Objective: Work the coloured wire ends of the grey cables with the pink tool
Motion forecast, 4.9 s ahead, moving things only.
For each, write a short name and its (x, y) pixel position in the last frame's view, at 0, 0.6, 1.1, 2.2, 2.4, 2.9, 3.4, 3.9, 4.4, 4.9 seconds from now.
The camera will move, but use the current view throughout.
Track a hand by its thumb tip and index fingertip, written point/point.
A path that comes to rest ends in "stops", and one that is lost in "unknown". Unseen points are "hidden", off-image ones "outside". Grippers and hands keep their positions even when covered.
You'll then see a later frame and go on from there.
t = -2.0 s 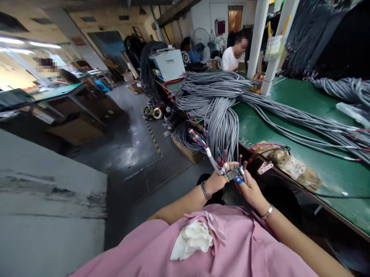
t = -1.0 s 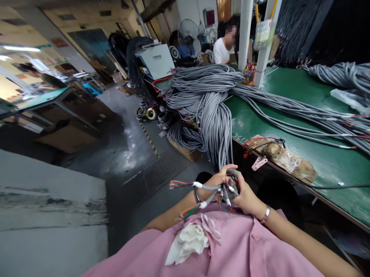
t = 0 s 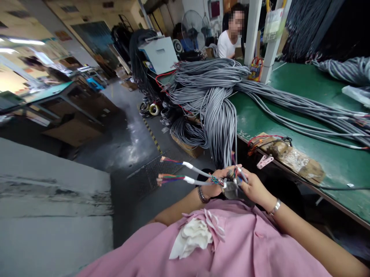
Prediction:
bunch of grey cables with coloured wire ends: (215, 179) (216, 172) (212, 168) (222, 168) (228, 169) (233, 171) (234, 172) (233, 170) (233, 170) (228, 169)
left hand: (239, 188)/(244, 181) (230, 172)/(234, 169) (224, 164)/(226, 160) (240, 170)/(245, 169) (245, 174)/(246, 176) (251, 182)/(244, 183) (250, 179)/(245, 185) (248, 174)/(244, 180) (249, 175)/(244, 184) (243, 170)/(243, 180)
right hand: (235, 179)/(233, 179) (238, 189)/(240, 181) (241, 184)/(241, 179) (235, 185)/(232, 187) (234, 186)/(233, 191) (254, 177)/(254, 179) (254, 176)/(254, 179) (253, 173)/(250, 171) (251, 172)/(251, 174) (251, 173)/(251, 175)

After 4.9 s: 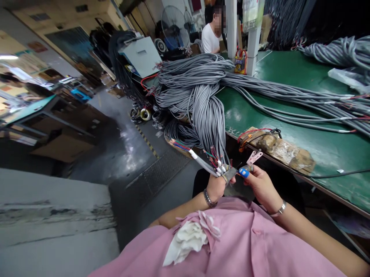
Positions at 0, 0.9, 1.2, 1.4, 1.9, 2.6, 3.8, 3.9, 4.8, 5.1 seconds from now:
bunch of grey cables with coloured wire ends: (219, 169) (224, 171) (227, 170) (224, 170) (230, 164) (225, 168) (226, 166) (226, 166) (226, 171) (228, 175)
left hand: (233, 169)/(235, 179) (239, 178)/(233, 186) (242, 180)/(233, 188) (241, 178)/(233, 188) (247, 167)/(244, 181) (245, 172)/(240, 186) (244, 168)/(242, 179) (243, 167)/(241, 178) (243, 172)/(239, 185) (247, 181)/(241, 189)
right hand: (241, 171)/(243, 173) (257, 163)/(257, 165) (242, 175)/(243, 176) (255, 161)/(257, 166) (262, 150)/(252, 154) (262, 153)/(252, 157) (261, 153)/(253, 157) (258, 154)/(253, 158) (263, 156)/(249, 162) (245, 174)/(245, 176)

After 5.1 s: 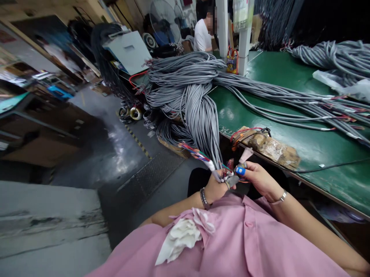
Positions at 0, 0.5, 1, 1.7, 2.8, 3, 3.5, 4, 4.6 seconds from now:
bunch of grey cables with coloured wire ends: (221, 173) (219, 169) (215, 168) (216, 168) (217, 168) (216, 169) (216, 168) (216, 169) (222, 163)
left hand: (240, 179)/(235, 186) (234, 172)/(235, 180) (229, 170)/(232, 178) (230, 169)/(231, 180) (230, 169)/(231, 181) (230, 170)/(231, 180) (230, 171)/(230, 180) (231, 171)/(230, 182) (236, 169)/(231, 179)
right hand: (237, 171)/(238, 173) (240, 172)/(240, 173) (235, 169)/(235, 173) (236, 168)/(239, 172) (238, 169)/(239, 172) (238, 169)/(239, 171) (241, 165)/(237, 174) (238, 170)/(238, 174) (254, 156)/(243, 162)

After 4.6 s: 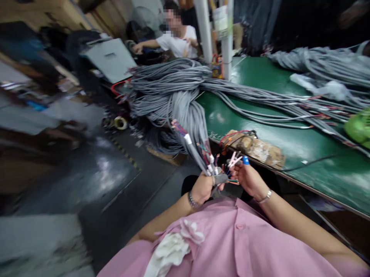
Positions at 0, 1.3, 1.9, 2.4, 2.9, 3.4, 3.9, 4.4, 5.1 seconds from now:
bunch of grey cables with coloured wire ends: (210, 169) (210, 172) (202, 177) (195, 176) (194, 172) (195, 169) (206, 170) (210, 167) (215, 168)
left hand: (224, 174)/(221, 185) (226, 179)/(221, 185) (217, 182)/(212, 188) (209, 183)/(207, 185) (208, 179)/(206, 182) (207, 172)/(207, 180) (222, 174)/(217, 184) (225, 172)/(220, 183) (231, 173)/(223, 183)
right hand: (241, 159)/(232, 166) (243, 182)/(238, 189) (237, 195)/(235, 197) (234, 205)/(233, 206) (236, 202)/(235, 203) (236, 183)/(234, 185) (236, 161)/(232, 165) (242, 155)/(233, 163) (241, 151)/(229, 160)

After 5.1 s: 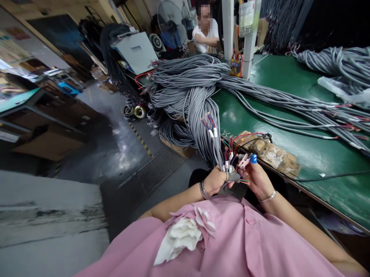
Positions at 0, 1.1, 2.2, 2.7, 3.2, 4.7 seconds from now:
left hand: (242, 175)/(232, 183) (239, 169)/(232, 180) (237, 169)/(233, 181) (236, 170)/(231, 182) (236, 168)/(232, 181) (235, 172)/(232, 185)
right hand: (254, 154)/(241, 161) (252, 155)/(242, 161) (255, 156)/(243, 163) (257, 154)/(244, 159) (252, 157)/(244, 162) (236, 172)/(237, 173)

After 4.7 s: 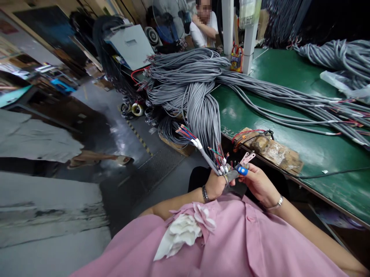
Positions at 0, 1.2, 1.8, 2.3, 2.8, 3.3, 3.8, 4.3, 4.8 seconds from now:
left hand: (237, 170)/(233, 183) (238, 167)/(236, 178) (235, 170)/(233, 183) (243, 185)/(236, 191) (239, 178)/(235, 186) (233, 174)/(231, 184) stops
right hand: (238, 170)/(239, 171) (256, 153)/(247, 160) (257, 160)/(244, 167) (237, 173)/(238, 176) (241, 177)/(240, 178) (241, 171)/(239, 173) (235, 172)/(236, 174) stops

